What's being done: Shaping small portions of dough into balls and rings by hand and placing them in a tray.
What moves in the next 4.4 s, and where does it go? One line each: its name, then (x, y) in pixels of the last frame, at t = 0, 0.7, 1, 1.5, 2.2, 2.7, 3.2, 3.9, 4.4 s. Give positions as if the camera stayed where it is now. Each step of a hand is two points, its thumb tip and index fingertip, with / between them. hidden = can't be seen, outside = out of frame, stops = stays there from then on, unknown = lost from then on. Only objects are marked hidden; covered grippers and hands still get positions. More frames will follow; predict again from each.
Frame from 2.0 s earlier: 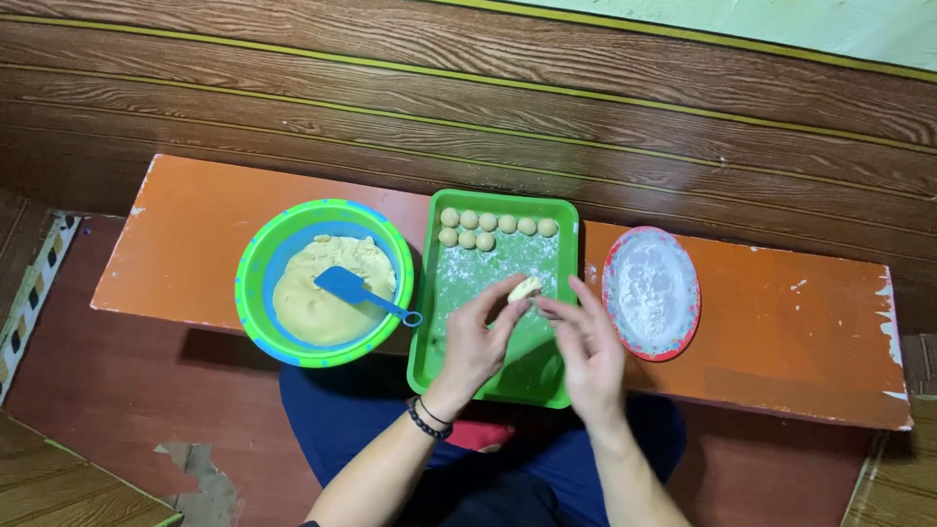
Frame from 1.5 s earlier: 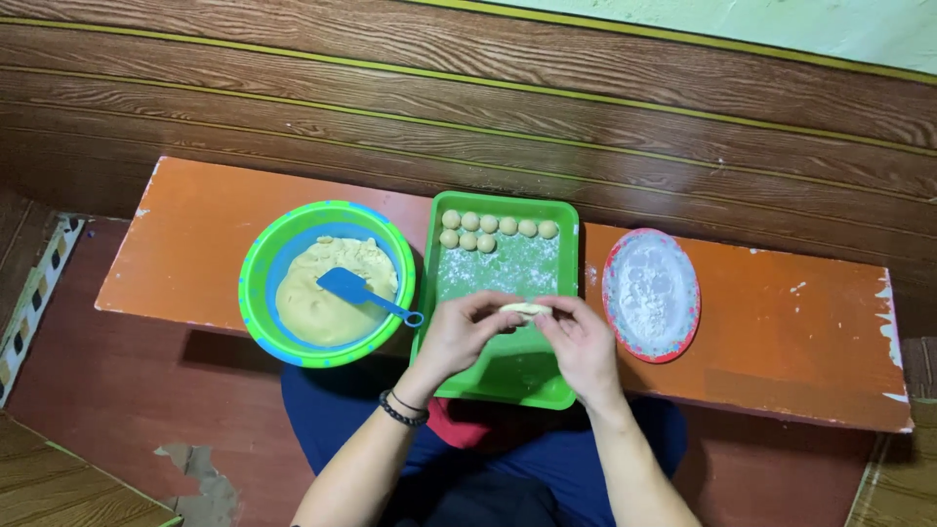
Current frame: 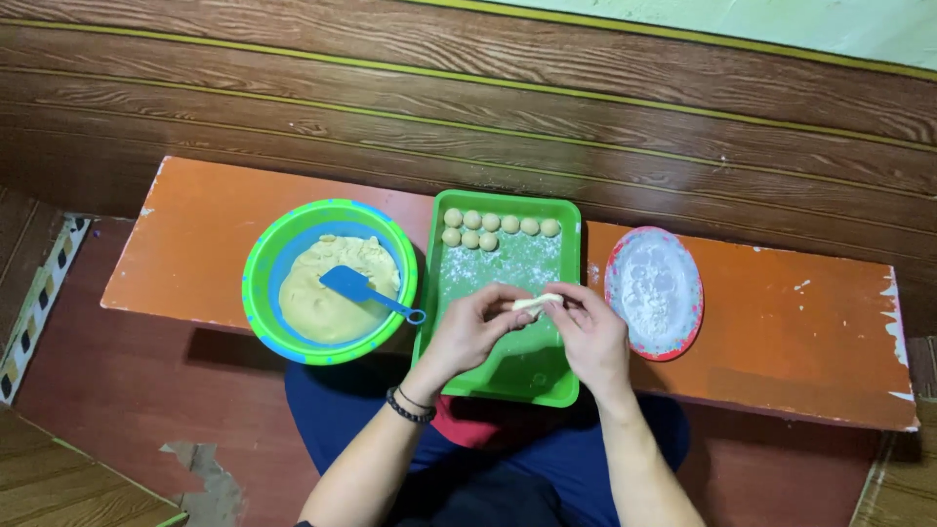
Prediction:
small piece of pale yellow dough: (536, 302) (526, 286) (523, 279) (540, 310) (543, 309) (543, 310) (530, 316) (535, 309) (542, 307)
left hand: (526, 318)/(529, 293) (500, 295)/(498, 271) (527, 296)/(517, 269) (533, 330)/(536, 303) (540, 332)/(538, 318) (534, 331)/(538, 318) (535, 329)/(536, 315) (536, 329)/(537, 317) (529, 328)/(535, 323)
right hand: (542, 309)/(546, 286) (562, 295)/(563, 274) (545, 323)/(559, 273) (541, 314)/(541, 292) (542, 302)/(530, 289) (543, 303)/(533, 291) (532, 322)/(520, 299) (538, 299)/(528, 289) (549, 280)/(544, 269)

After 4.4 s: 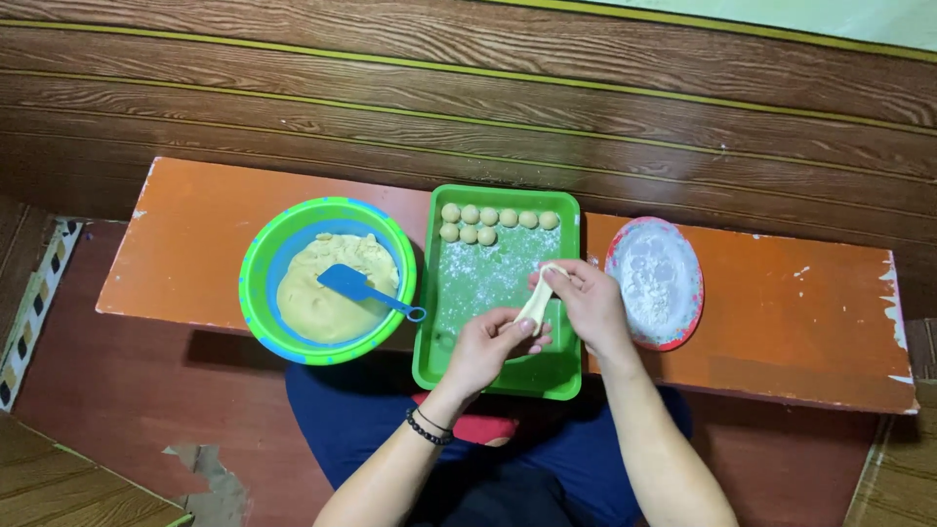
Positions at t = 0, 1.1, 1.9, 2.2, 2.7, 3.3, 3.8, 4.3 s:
small piece of pale yellow dough: (539, 300) (527, 308) (518, 307) (512, 314) (529, 312) (533, 310) (528, 306) (515, 295)
left hand: (527, 322)/(532, 316) (528, 323)/(531, 308) (527, 319)/(527, 293) (516, 324)/(517, 304) (524, 328)/(527, 310) (520, 318)/(525, 313) (514, 316)/(517, 306) (527, 315)/(517, 290)
right hand: (546, 273)/(540, 262) (532, 313)/(532, 296) (517, 337)/(527, 272) (518, 329)/(510, 308) (547, 308)/(538, 286) (542, 314)/(534, 294) (546, 303)/(538, 282) (533, 328)/(528, 276)

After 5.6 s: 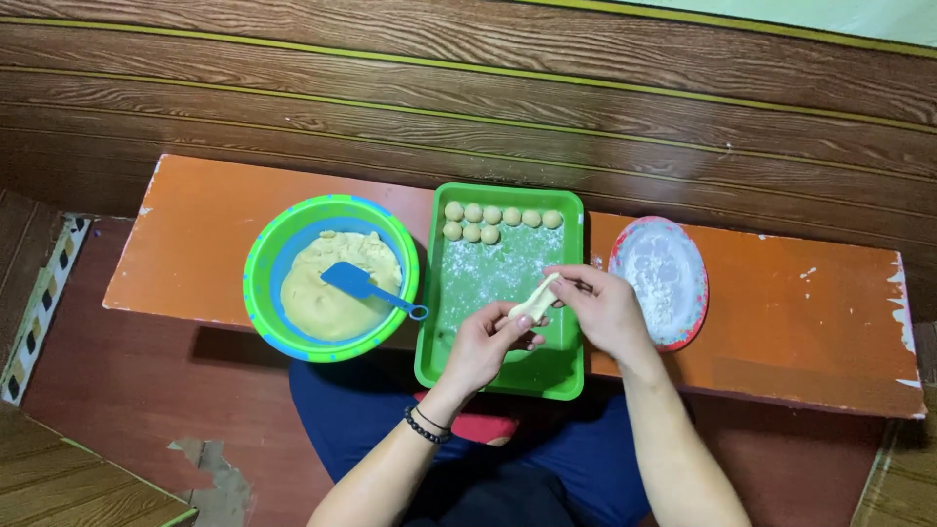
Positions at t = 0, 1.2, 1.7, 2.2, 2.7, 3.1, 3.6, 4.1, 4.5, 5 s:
small piece of pale yellow dough: (537, 300) (535, 296) (504, 296) (511, 321) (519, 351) hidden hidden hidden hidden hidden
left hand: (525, 318)/(530, 310) (535, 317)/(538, 303) (490, 291)/(506, 263) (532, 293)/(563, 275) (522, 313)/(548, 285) (512, 319)/(539, 301) (530, 340)/(549, 331) (531, 347)/(556, 349) (457, 305)/(547, 294) (543, 325)/(569, 287)
right hand: (556, 287)/(550, 270) (544, 294)/(545, 276) (570, 317)/(570, 282) (521, 324)/(527, 257) (507, 351)/(512, 282) (502, 354)/(505, 288) (532, 316)/(550, 247) (533, 313)/(546, 249) (455, 393)/(463, 312) (502, 348)/(529, 268)

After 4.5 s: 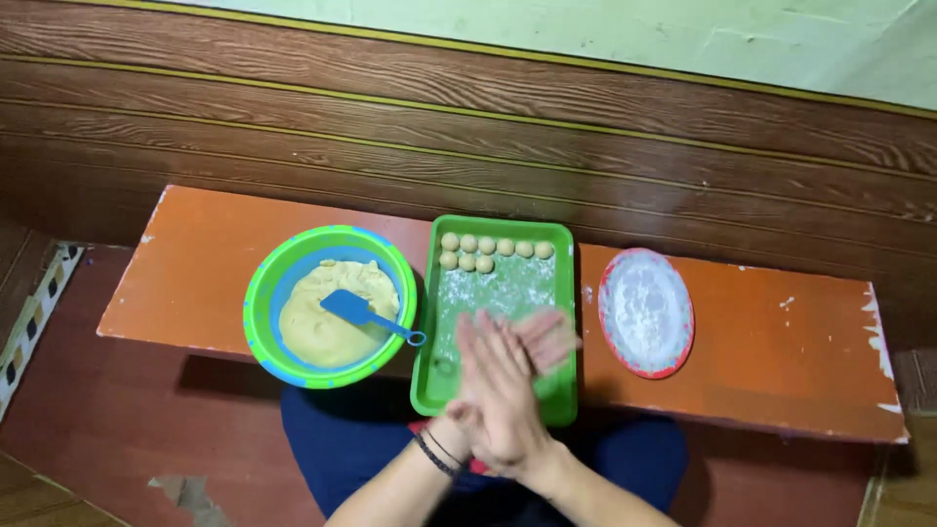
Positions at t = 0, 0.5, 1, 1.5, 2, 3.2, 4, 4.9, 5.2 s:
left hand: (454, 324)/(540, 314) (537, 344)/(562, 307) (486, 302)/(535, 285) (487, 297)/(518, 279) (517, 318)/(565, 316) (519, 329)/(544, 316) (545, 370)/(557, 367) (545, 353)/(554, 317) (502, 329)/(555, 325)
right hand: (453, 406)/(461, 329) (498, 364)/(524, 287) (527, 330)/(550, 264) (609, 296)/(608, 234) (481, 364)/(478, 370) (479, 395)/(472, 327) (590, 286)/(570, 314) (509, 358)/(505, 295) (477, 366)/(481, 309)

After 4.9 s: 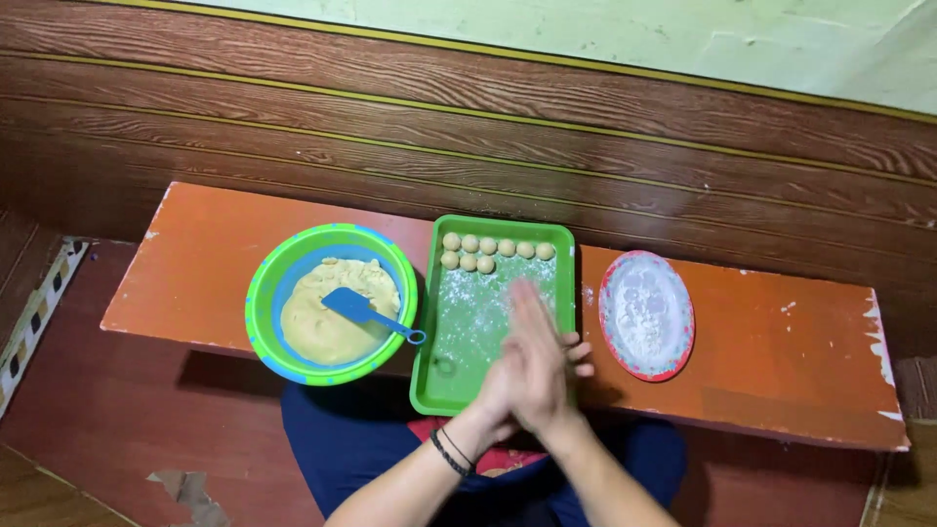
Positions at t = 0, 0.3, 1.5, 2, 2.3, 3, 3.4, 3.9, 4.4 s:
left hand: (546, 348)/(555, 313) (504, 324)/(556, 321) (495, 334)/(532, 326) (524, 344)/(550, 347) (513, 341)/(545, 329) (476, 306)/(522, 288) (501, 323)/(527, 330) (479, 300)/(521, 285) (528, 337)/(574, 345)
right hand: (511, 351)/(508, 290) (479, 359)/(483, 304) (474, 375)/(475, 316) (511, 325)/(524, 270) (491, 357)/(498, 297) (465, 383)/(465, 321) (506, 330)/(521, 279) (458, 380)/(460, 320) (481, 371)/(466, 351)

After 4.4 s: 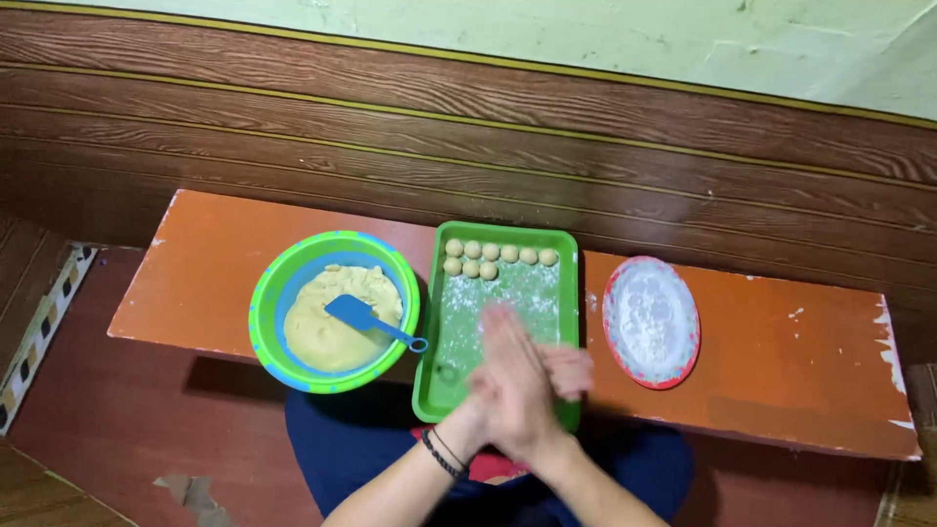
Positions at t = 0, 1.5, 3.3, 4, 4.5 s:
small piece of pale yellow dough: hidden hidden hidden (508, 349) (515, 289)
left hand: (526, 342)/(572, 350) (462, 321)/(526, 308) (505, 330)/(534, 320) (475, 294)/(522, 281) (522, 389)/(529, 379)
right hand: (479, 376)/(463, 356) (452, 399)/(456, 334) (491, 362)/(493, 310) (500, 369)/(513, 331) (512, 304)/(518, 282)

